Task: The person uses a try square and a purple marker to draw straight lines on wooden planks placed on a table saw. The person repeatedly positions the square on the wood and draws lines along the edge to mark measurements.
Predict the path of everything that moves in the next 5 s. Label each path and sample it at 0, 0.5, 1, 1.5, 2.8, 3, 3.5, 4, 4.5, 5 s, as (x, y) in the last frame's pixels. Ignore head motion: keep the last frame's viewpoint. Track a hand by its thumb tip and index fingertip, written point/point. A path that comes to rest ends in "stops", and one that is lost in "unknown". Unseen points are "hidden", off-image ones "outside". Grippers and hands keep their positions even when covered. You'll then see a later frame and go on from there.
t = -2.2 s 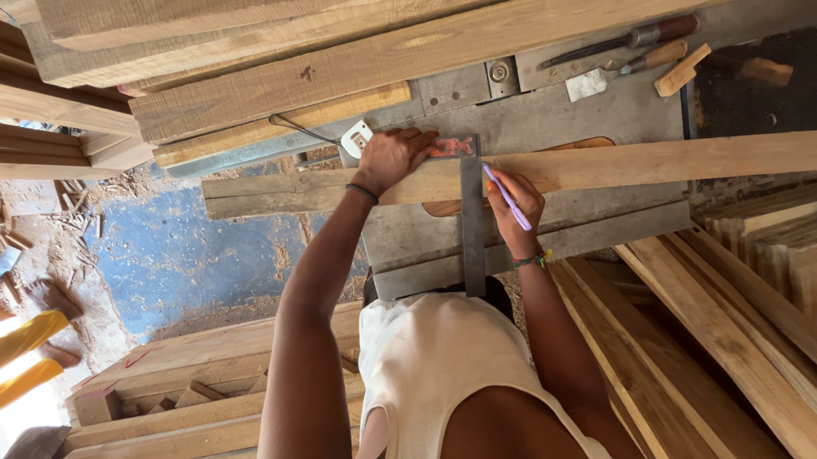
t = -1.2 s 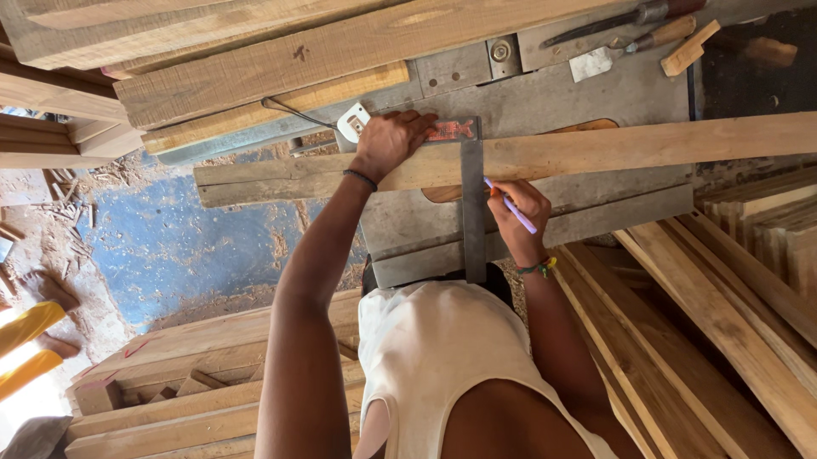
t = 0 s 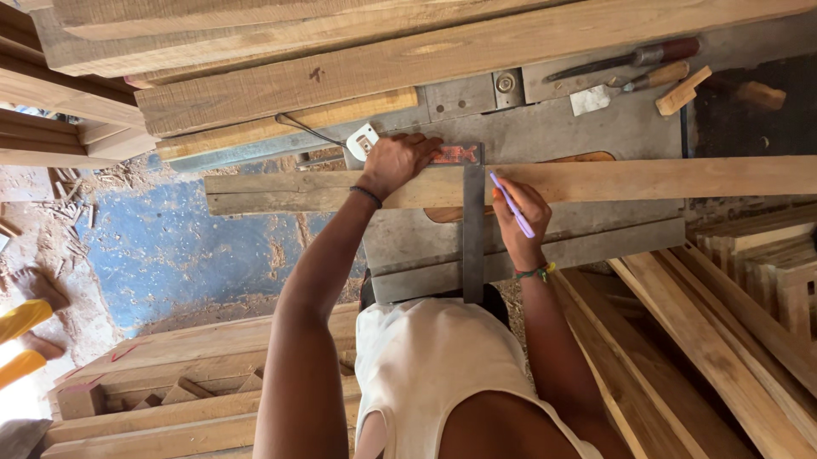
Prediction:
purple marker: (512, 204) (509, 217) (510, 204) (508, 210) (571, 262) (569, 259) (572, 252) (568, 238) stops
left hand: (438, 156)/(437, 142) (439, 152)/(439, 138) (440, 154)/(438, 141) (440, 152)/(439, 139) (432, 154)/(424, 145) (440, 153)/(432, 144) (444, 155)/(436, 146) (457, 153)/(446, 147) stops
right hand: (498, 191)/(502, 177) (495, 199)/(500, 190) (498, 189)/(501, 177) (495, 198)/(497, 187) (554, 242)/(558, 237) (551, 238)/(558, 232) (555, 232)/(559, 225) (548, 219)/(552, 212) stops

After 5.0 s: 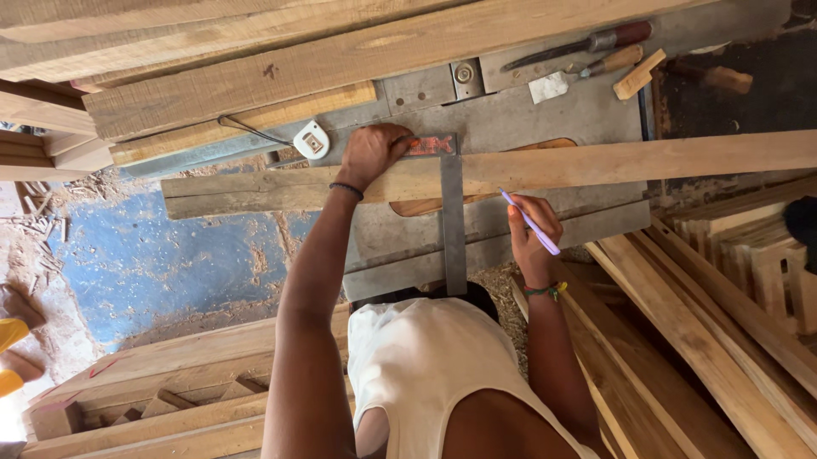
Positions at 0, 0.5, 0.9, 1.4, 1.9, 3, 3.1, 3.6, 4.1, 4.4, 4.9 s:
steel try square with red handle: (452, 204) (453, 203) (453, 205) (452, 205) (454, 204) (446, 204) (443, 200) (469, 203) (487, 197) (496, 196) (500, 196)
purple marker: (530, 223) (510, 206) (493, 190) (494, 221) (503, 190) (559, 218) (560, 224) (571, 237) (582, 242) (580, 231) (569, 207)
left hand: (415, 142)/(408, 139) (417, 142)/(409, 138) (417, 142)/(409, 138) (416, 142)/(408, 140) (417, 142)/(409, 138) (405, 132)/(400, 134) (406, 134)/(398, 134) (445, 141)/(429, 133) (458, 137)/(444, 131) (468, 138)/(454, 129) (470, 137)/(459, 129)
right hand: (512, 204)/(515, 197) (492, 189)/(496, 180) (479, 175)/(483, 165) (474, 210)/(473, 204) (488, 174)/(492, 163) (538, 200)/(541, 203) (542, 207)/(542, 212) (556, 218)/(557, 215) (568, 224)/(567, 221) (568, 216)/(568, 210) (555, 198)/(562, 183)

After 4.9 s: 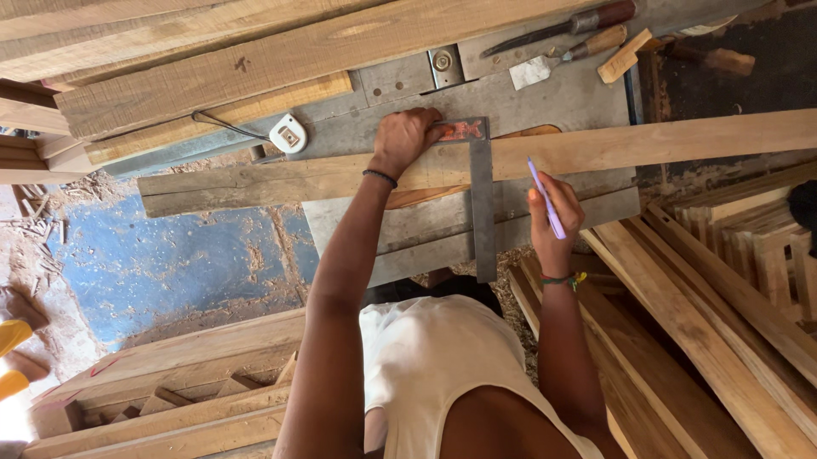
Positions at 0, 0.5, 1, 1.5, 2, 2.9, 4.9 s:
steel try square with red handle: (481, 189) (483, 188) (483, 188) (483, 187) (482, 187) (482, 186) (337, 216)
purple marker: (546, 199) (527, 179) (523, 176) (520, 190) (513, 171) (517, 168) (751, 227)
left hand: (448, 129)/(438, 120) (451, 129)/(439, 123) (453, 130)/(439, 123) (452, 129)/(438, 122) (450, 128)/(437, 121) (451, 127)/(438, 122) (246, 184)/(256, 187)
right hand: (532, 190)/(539, 174) (514, 171)/(522, 156) (509, 167)/(515, 153) (515, 178)/(511, 170) (506, 163)/(505, 150) (510, 159)/(510, 147) (761, 210)/(793, 196)

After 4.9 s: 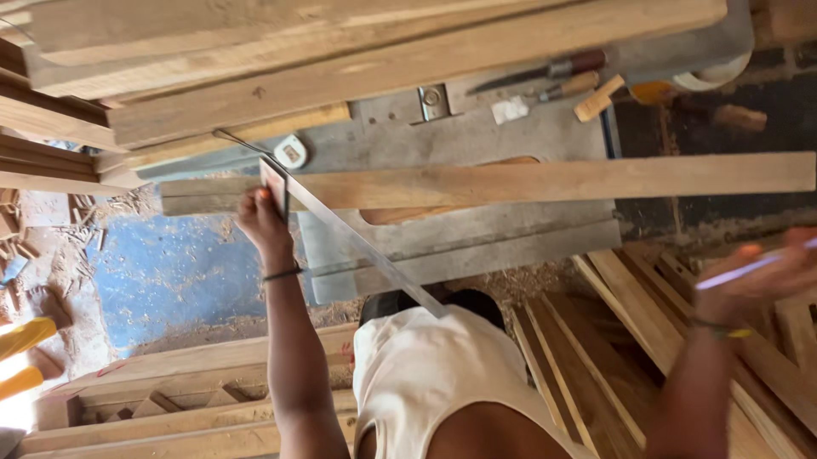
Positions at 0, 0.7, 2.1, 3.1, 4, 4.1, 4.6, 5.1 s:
steel try square with red handle: (338, 226) (341, 263) (479, 233) (441, 254) (427, 259) (424, 256) (431, 239) (428, 220)
purple marker: (740, 270) (691, 282) (597, 197) (654, 147) (642, 138) (645, 141) (639, 147) (630, 133)
long narrow wooden plank with a dark end: (460, 185) (460, 185) (460, 185) (458, 179) (449, 182) (456, 178) (449, 192) (450, 206)
left hand: (260, 189)/(269, 192) (280, 200)/(291, 202) (427, 184)/(433, 195) (368, 236)/(377, 241) (350, 246)/(360, 253) (347, 246)/(357, 251) (353, 224)/(362, 231) (355, 204)/(362, 209)
right hand: (750, 253)/(782, 241) (681, 269)/(710, 258) (571, 202)/(590, 172) (616, 175)/(637, 131) (617, 180)/(617, 133) (618, 180)/(619, 133) (617, 184)/(614, 138) (613, 170)/(602, 130)

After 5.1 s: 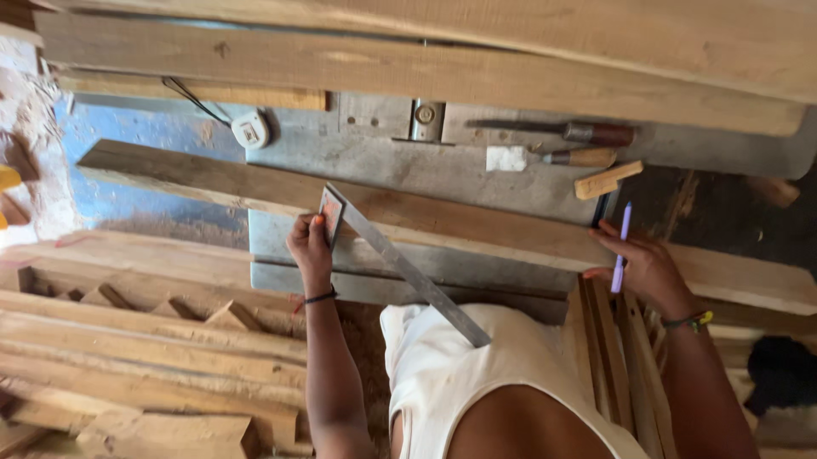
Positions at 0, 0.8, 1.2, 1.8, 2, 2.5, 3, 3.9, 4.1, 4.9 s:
steel try square with red handle: (389, 252) (414, 261) (389, 271) (331, 266) (311, 255) (317, 245) (316, 239) (313, 239) (308, 251) (339, 429)
purple marker: (622, 247) (649, 261) (653, 278) (571, 271) (552, 289) (542, 294) (544, 288) (575, 255) (578, 259) (556, 269)
long narrow wooden plank with a dark end: (431, 217) (443, 221) (454, 233) (421, 224) (416, 228) (414, 232) (409, 226) (408, 213) (414, 216) (401, 248)
left hand: (317, 215)/(324, 221) (345, 215)/(350, 223) (309, 228)/(316, 232) (242, 233)/(248, 236) (222, 223)/(228, 226) (231, 203)/(236, 205) (233, 200)/(239, 205) (249, 181)/(244, 178) (226, 208)/(227, 204) (262, 386)/(282, 380)
right hand: (588, 277)/(596, 230) (605, 264)/(623, 245) (599, 274)/(630, 249) (530, 263)/(549, 248) (526, 274)/(538, 264) (526, 279)/(531, 271) (522, 277)/(531, 263) (535, 266)/(554, 233) (536, 263)/(568, 227) (522, 264)/(521, 257)

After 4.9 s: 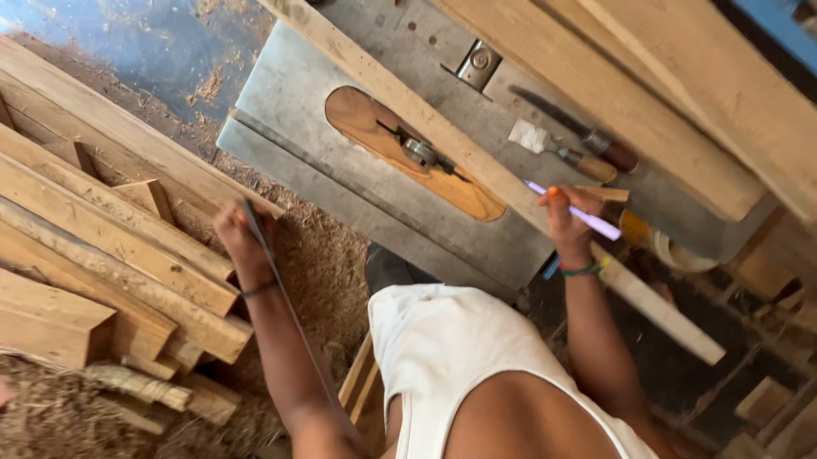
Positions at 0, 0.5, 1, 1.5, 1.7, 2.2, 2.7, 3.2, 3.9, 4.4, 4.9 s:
steel try square with red handle: (283, 296) (371, 341) (434, 330) (410, 313) (410, 313) (414, 313) (413, 311) (417, 312) (342, 247) (324, 94) (375, 90)
purple marker: (574, 212) (516, 219) (513, 241) (523, 213) (520, 212) (515, 210) (510, 202) (563, 234) (638, 285) (513, 277) (517, 198)
long narrow wooden plank with a dark end: (447, 138) (415, 154) (409, 151) (420, 148) (415, 143) (414, 139) (423, 141) (429, 144) (449, 148) (446, 143) (435, 130)
left hand: (233, 209)/(248, 222) (339, 263)/(344, 278) (406, 268)/(400, 284) (394, 246)/(390, 259) (396, 244)/(387, 256) (404, 243)/(394, 256) (402, 241)/(392, 253) (412, 237)/(401, 250) (366, 167)/(357, 176) outside outside
right hand: (552, 191)/(542, 198) (480, 205)/(478, 211) (485, 223)/(489, 214) (489, 196)/(494, 190) (486, 195)/(490, 191) (482, 193)/(488, 189) (477, 186)/(483, 183) (532, 218)/(538, 217) (639, 249)/(643, 244) (532, 245)/(544, 237) (495, 194)/(528, 171)

